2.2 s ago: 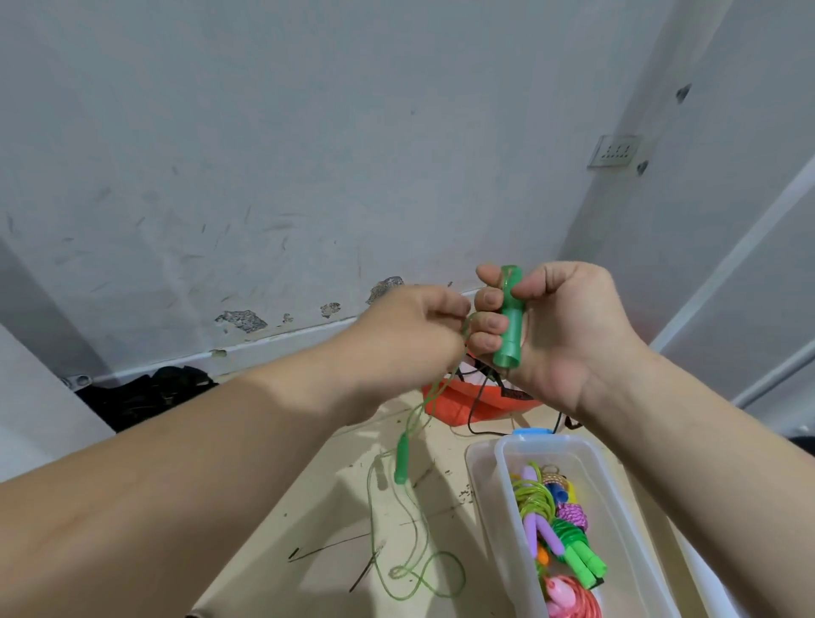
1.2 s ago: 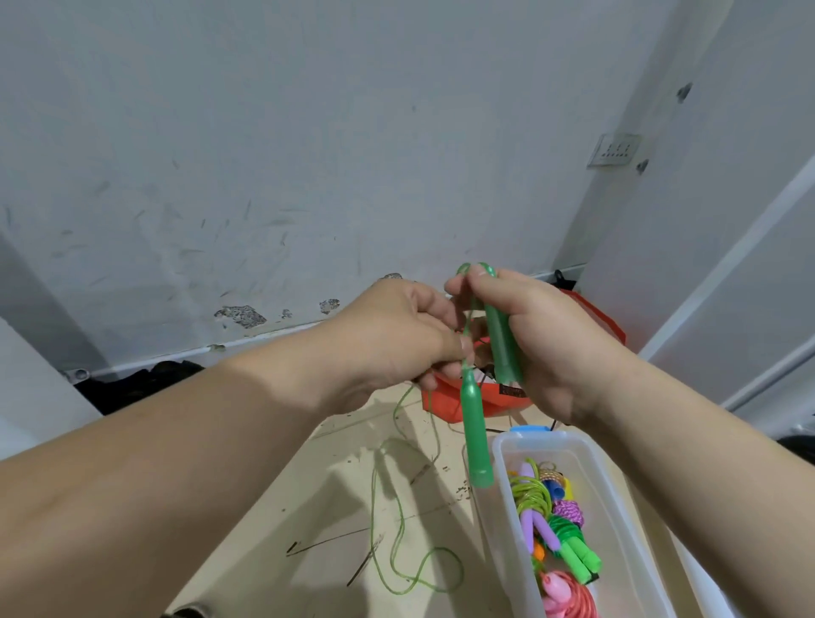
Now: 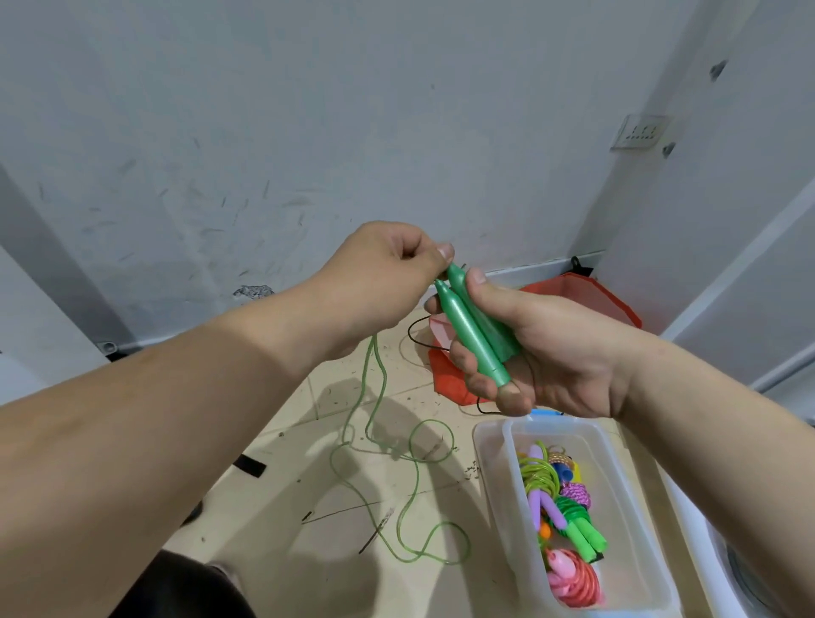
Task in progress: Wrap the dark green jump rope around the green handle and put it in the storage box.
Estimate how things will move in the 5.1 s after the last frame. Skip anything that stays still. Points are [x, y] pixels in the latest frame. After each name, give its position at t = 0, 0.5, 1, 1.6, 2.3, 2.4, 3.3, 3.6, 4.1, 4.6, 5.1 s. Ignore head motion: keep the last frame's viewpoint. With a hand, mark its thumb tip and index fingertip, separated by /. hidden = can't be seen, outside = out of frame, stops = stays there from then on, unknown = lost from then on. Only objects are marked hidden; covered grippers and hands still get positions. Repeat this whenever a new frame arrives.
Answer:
dark green jump rope with green handles: [474, 326] [461, 316] [489, 281] [477, 317] [473, 371] [470, 360] [474, 341] [460, 296] [459, 327] [488, 286] [438, 303]
left hand: [443, 246]/[435, 275] [440, 248]/[444, 282] [426, 264]/[431, 282] [455, 346]/[435, 357] [457, 354]/[469, 354] [455, 336]/[465, 333] [468, 302]/[457, 319] [435, 289]/[424, 292] [455, 283]/[451, 285] [470, 332]/[462, 359] [439, 257]/[430, 269]
right hand: [462, 271]/[433, 327] [458, 306]/[438, 330] [479, 279]/[479, 282] [479, 339]/[473, 325] [494, 382]/[473, 377] [491, 373]/[474, 364] [497, 354]/[492, 337] [473, 325]/[484, 295] [474, 343]/[476, 325] [495, 291]/[509, 294] [475, 287]/[462, 295]

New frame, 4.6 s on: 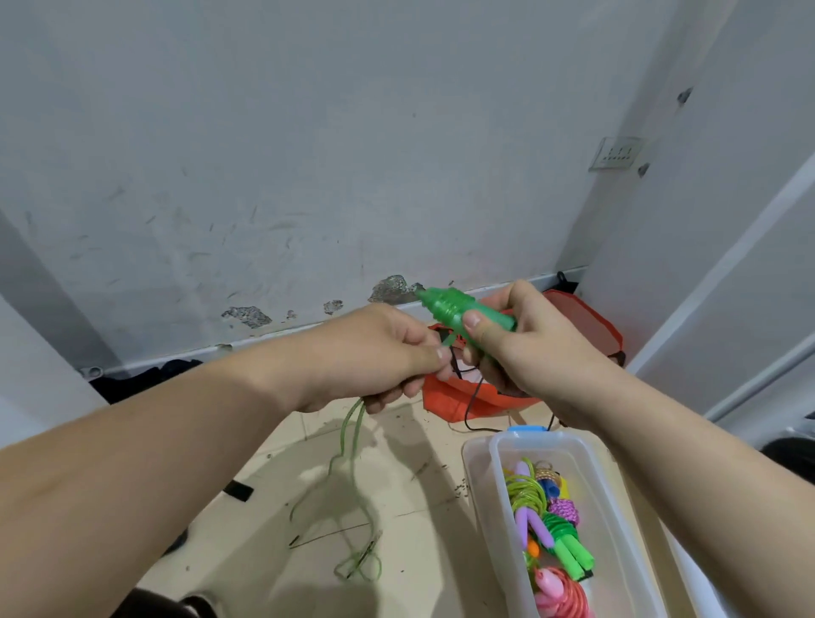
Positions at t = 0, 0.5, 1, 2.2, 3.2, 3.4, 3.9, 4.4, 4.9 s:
dark green jump rope with green handles: [461, 311] [413, 329] [470, 312] [475, 333] [480, 328] [473, 332] [464, 294] [445, 340] [484, 301]
left hand: [444, 357]/[437, 383] [413, 285]/[405, 296] [468, 335]/[470, 373] [481, 367]/[456, 394] [499, 377]/[475, 402] [456, 318]/[451, 331] [440, 332]/[449, 349] [432, 281]/[435, 294] [471, 341]/[468, 371]
right hand: [468, 316]/[483, 318] [447, 313]/[435, 321] [498, 296]/[493, 300] [487, 317]/[484, 323] [513, 307]/[513, 310] [498, 308]/[494, 316] [503, 278]/[487, 283] [475, 302]/[469, 315] [518, 282]/[515, 286]

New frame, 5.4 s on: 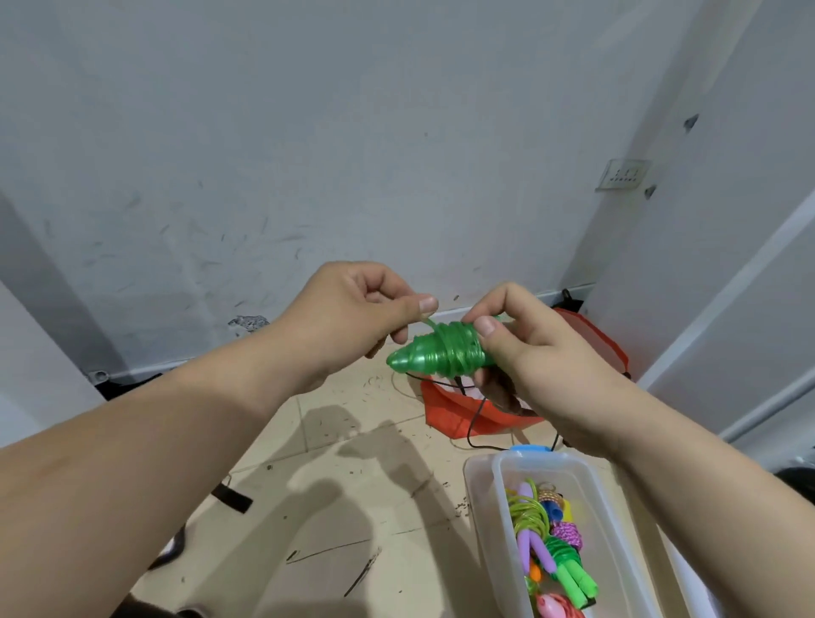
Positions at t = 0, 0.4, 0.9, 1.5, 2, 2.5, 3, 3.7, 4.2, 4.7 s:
dark green jump rope with green handles: [446, 350] [485, 307] [491, 304] [488, 307] [483, 313] [474, 318] [476, 315] [482, 314] [482, 315] [475, 319]
left hand: [432, 302]/[416, 312] [451, 324]/[466, 336] [476, 324]/[491, 324] [471, 321]/[466, 304] [464, 299]/[458, 309] [451, 296]/[450, 310] [456, 302]/[455, 294] [458, 296]/[464, 299] [452, 305]/[461, 313] [456, 332]/[445, 317]
right hand: [478, 318]/[476, 330] [515, 312]/[502, 308] [525, 304]/[517, 306] [478, 334]/[477, 291] [474, 345]/[465, 303] [466, 345]/[460, 310] [467, 342]/[459, 312] [472, 331]/[445, 309] [474, 339]/[467, 310] [476, 344]/[467, 306]

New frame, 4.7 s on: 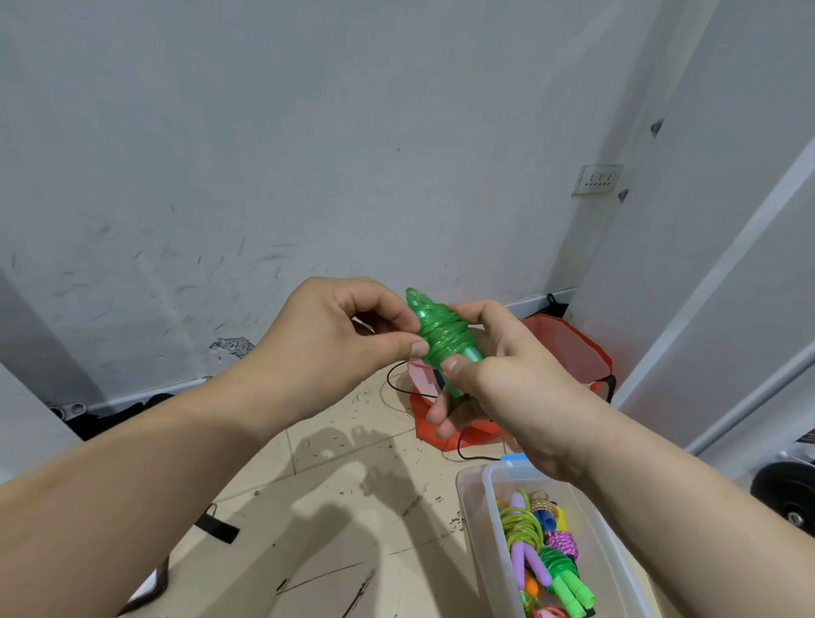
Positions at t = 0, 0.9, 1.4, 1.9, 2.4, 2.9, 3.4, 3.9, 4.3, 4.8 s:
dark green jump rope with green handles: [444, 334] [450, 346] [450, 352] [455, 342] [450, 339] [456, 323] [448, 328] [446, 329] [443, 324] [448, 332]
left hand: [424, 349]/[412, 335] [430, 360]/[424, 349] [414, 355]/[421, 351] [428, 336]/[430, 335] [425, 327]/[418, 326] [428, 315]/[429, 316] [424, 335]/[420, 337] [417, 325]/[424, 309] [408, 335]/[418, 325] [417, 330]/[428, 321]
right hand: [448, 359]/[437, 321] [455, 372]/[443, 332] [457, 378]/[442, 340] [456, 365]/[435, 340] [443, 359]/[422, 339] [447, 345]/[428, 324] [444, 351]/[440, 318] [438, 351]/[430, 318] [434, 349]/[431, 311] [436, 292]/[426, 319]

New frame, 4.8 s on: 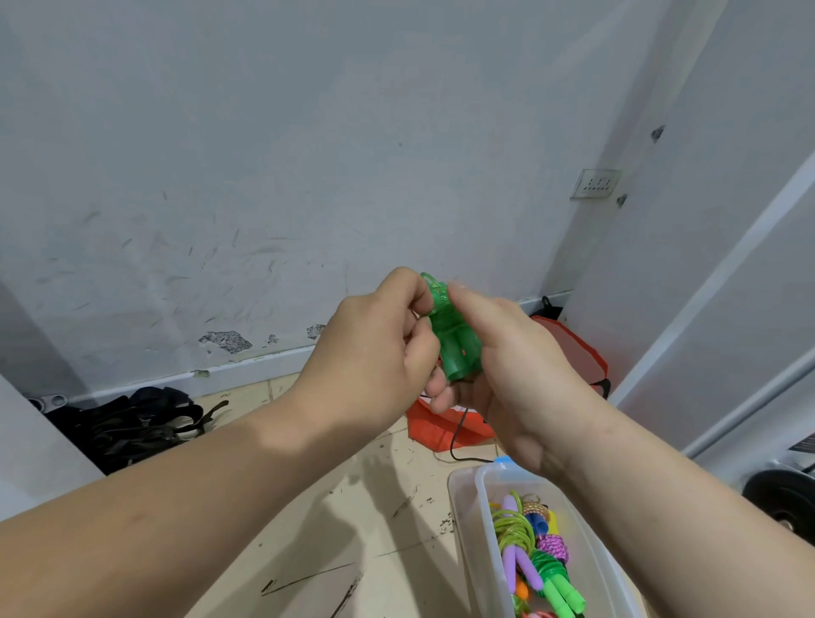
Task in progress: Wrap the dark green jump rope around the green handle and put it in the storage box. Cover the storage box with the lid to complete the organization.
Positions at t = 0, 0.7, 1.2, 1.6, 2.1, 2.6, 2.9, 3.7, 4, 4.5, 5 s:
dark green jump rope with green handles: [452, 331] [462, 339] [460, 350] [458, 351] [453, 345] [499, 379] [541, 455] [514, 616] [461, 576] [352, 525] [416, 521]
clear plastic storage box with blue latches: [553, 553] [553, 553] [553, 553] [553, 553] [553, 553] [553, 553] [553, 553] [542, 579] [498, 543] [386, 507] [385, 507]
translucent box lid with blue handle: [463, 526] [463, 526] [463, 526] [463, 526] [463, 526] [463, 526] [463, 526] [463, 526] [463, 526] [463, 526] [495, 540]
left hand: [419, 328]/[432, 319] [433, 330]/[445, 329] [434, 343]/[438, 337] [429, 344]/[431, 344] [424, 337]/[426, 337] [481, 366]/[470, 386] [518, 446]/[529, 449] [512, 601]/[487, 576] [486, 560]/[447, 531] [353, 547]/[351, 509] [426, 538]/[409, 512]
right hand: [441, 289]/[428, 317] [461, 318]/[448, 332] [450, 319]/[451, 320] [450, 319]/[449, 322] [453, 326]/[447, 331] [493, 347]/[488, 358] [545, 424]/[538, 426] [598, 594]/[602, 594] [561, 574]/[551, 562] [431, 508]/[425, 527] [476, 551]/[481, 567]

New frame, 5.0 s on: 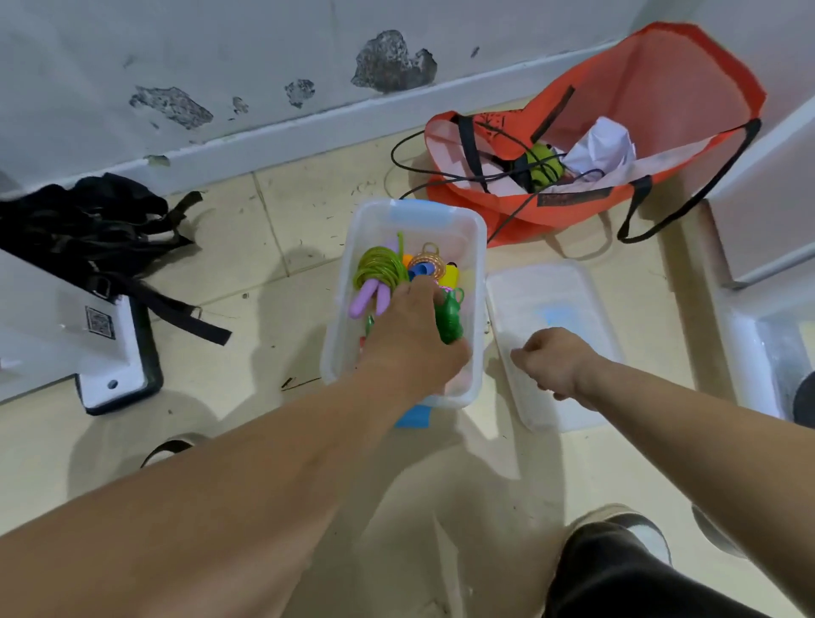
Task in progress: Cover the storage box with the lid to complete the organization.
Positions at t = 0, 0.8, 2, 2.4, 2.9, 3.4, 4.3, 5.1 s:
dark green jump rope with green handles: [448, 319] [456, 349] hidden hidden hidden hidden hidden hidden
clear plastic storage box with blue latches: [407, 303] [407, 303] [405, 323] [410, 323] [412, 321] [409, 322] [406, 310] [378, 306]
translucent box lid with blue handle: [555, 338] [582, 291] [393, 304] [400, 312] [403, 310] [398, 317] [394, 304] [357, 294]
left hand: [462, 337]/[440, 308] [450, 357]/[450, 345] [352, 344]/[348, 284] [401, 425]/[352, 302] [384, 417]/[353, 311] [407, 388]/[350, 313] [385, 361]/[366, 371] [325, 332]/[281, 284]
right hand: [519, 351]/[524, 366] [565, 318]/[580, 332] [465, 324]/[468, 312] [467, 325]/[463, 301] [469, 320]/[465, 298] [435, 365]/[463, 345] [435, 355]/[459, 368] [476, 279]/[484, 281]

